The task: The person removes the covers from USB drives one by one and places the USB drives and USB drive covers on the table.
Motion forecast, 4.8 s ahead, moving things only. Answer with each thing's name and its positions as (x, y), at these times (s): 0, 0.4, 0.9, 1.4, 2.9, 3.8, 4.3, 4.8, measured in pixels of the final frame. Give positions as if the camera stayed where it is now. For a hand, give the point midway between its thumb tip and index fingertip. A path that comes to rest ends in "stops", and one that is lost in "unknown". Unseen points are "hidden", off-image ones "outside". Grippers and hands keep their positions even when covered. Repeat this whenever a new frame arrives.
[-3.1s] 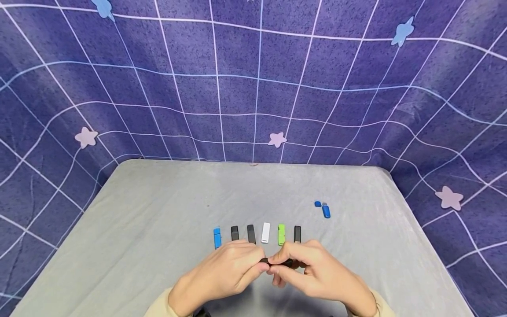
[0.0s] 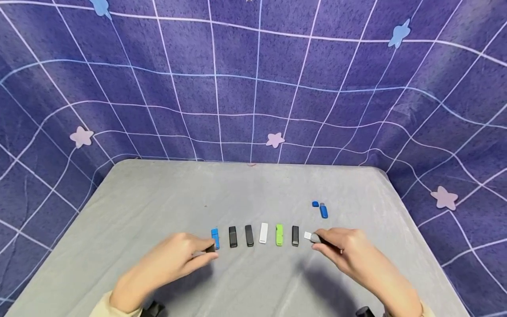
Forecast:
black USB drive: (286, 256) (310, 237) (309, 227) (314, 210) (313, 206) (310, 209) stops
black USB drive cap: (211, 249) (227, 238) (247, 226) (265, 214) (301, 200) (304, 206) stops
left hand: (215, 259) (229, 246) (244, 236) (264, 214) (292, 199) (297, 203) stops

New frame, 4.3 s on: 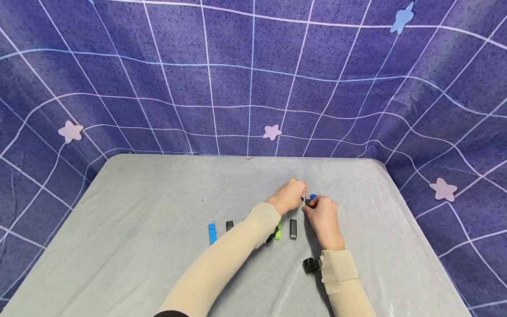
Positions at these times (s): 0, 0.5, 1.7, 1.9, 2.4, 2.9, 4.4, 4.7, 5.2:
black USB drive: (293, 231) (293, 231) (293, 231) (293, 231) (293, 231) (293, 231) (279, 216) (275, 217) (274, 213)
black USB drive cap: (293, 222) (293, 222) (293, 222) (293, 222) (293, 222) (293, 222) (268, 213) (264, 216) (263, 211)
left hand: (294, 197) (296, 197) (280, 201) (273, 201) (261, 206) (260, 210) (258, 215) (262, 216) (262, 214)
right hand: (301, 208) (301, 207) (307, 195) (306, 194) (292, 207) (286, 228) (269, 219) (268, 218) (267, 214)

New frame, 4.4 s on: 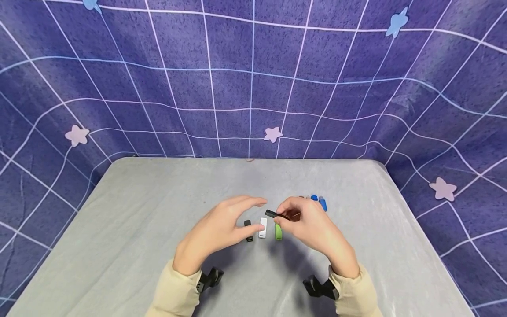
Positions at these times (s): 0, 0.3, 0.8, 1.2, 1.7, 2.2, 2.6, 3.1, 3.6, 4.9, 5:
left hand: (259, 215) (263, 216) (263, 213) (263, 217) (260, 219) (261, 222) (258, 224) (256, 227) (258, 228) (259, 231) (259, 233)
right hand: (271, 219) (269, 217) (268, 213) (267, 213) (261, 214) (260, 214) (264, 217) (266, 224) (260, 223) (263, 229) (263, 230)

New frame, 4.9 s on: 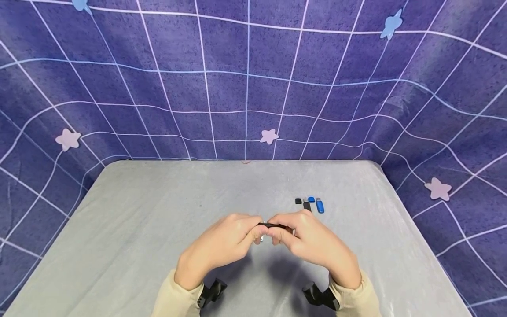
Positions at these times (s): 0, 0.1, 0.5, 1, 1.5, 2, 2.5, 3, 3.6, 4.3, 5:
black USB drive: (277, 226) (277, 227) (273, 237) (274, 242) (277, 241) (277, 241) (330, 216) (317, 218) (312, 219) (316, 212) (306, 211)
black USB drive cap: (263, 225) (263, 226) (258, 235) (258, 241) (261, 239) (261, 240) (194, 218) (207, 225) (220, 233) (232, 222) (242, 219)
left hand: (257, 235) (257, 237) (250, 247) (250, 251) (252, 251) (251, 251) (196, 226) (210, 227) (221, 239) (230, 226) (240, 221)
right hand: (261, 234) (260, 235) (258, 246) (258, 250) (261, 249) (263, 250) (316, 218) (306, 217) (302, 220) (305, 213) (298, 212)

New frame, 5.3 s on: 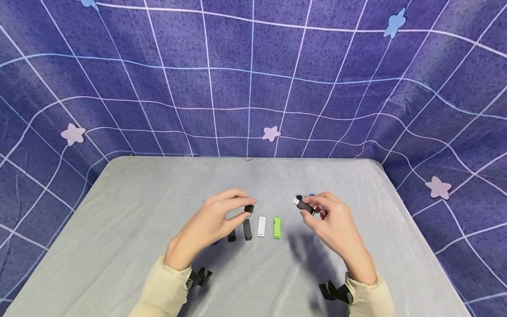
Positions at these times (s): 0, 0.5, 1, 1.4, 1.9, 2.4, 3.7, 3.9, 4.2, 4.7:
black USB drive: (305, 206) (305, 203) (304, 198) (306, 193) (305, 190) (301, 189) (299, 193) (299, 194) (300, 195) (299, 198)
black USB drive cap: (249, 209) (256, 200) (261, 188) (266, 186) (270, 185) (275, 186) (281, 189) (282, 189) (283, 190) (285, 192)
left hand: (248, 210) (253, 201) (259, 190) (264, 187) (267, 186) (272, 187) (278, 191) (279, 191) stops
right hand: (297, 207) (298, 204) (297, 200) (299, 196) (299, 192) (295, 191) (292, 196) (292, 197) (293, 198) (293, 201)

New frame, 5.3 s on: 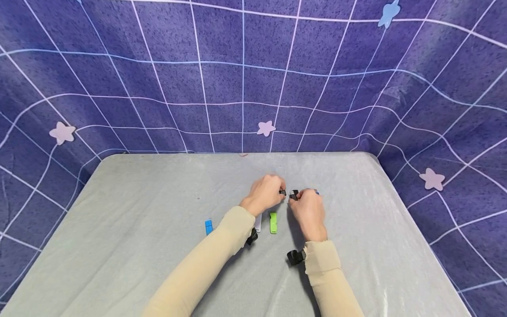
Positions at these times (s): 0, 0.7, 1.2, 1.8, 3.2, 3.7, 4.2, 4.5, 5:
left hand: (278, 194) (277, 196) (276, 195) (274, 197) (275, 194) (275, 194) (274, 195) (272, 196) (264, 195)
right hand: (288, 200) (285, 203) (283, 203) (283, 202) (283, 200) (283, 200) (287, 198) (294, 196) (303, 196)

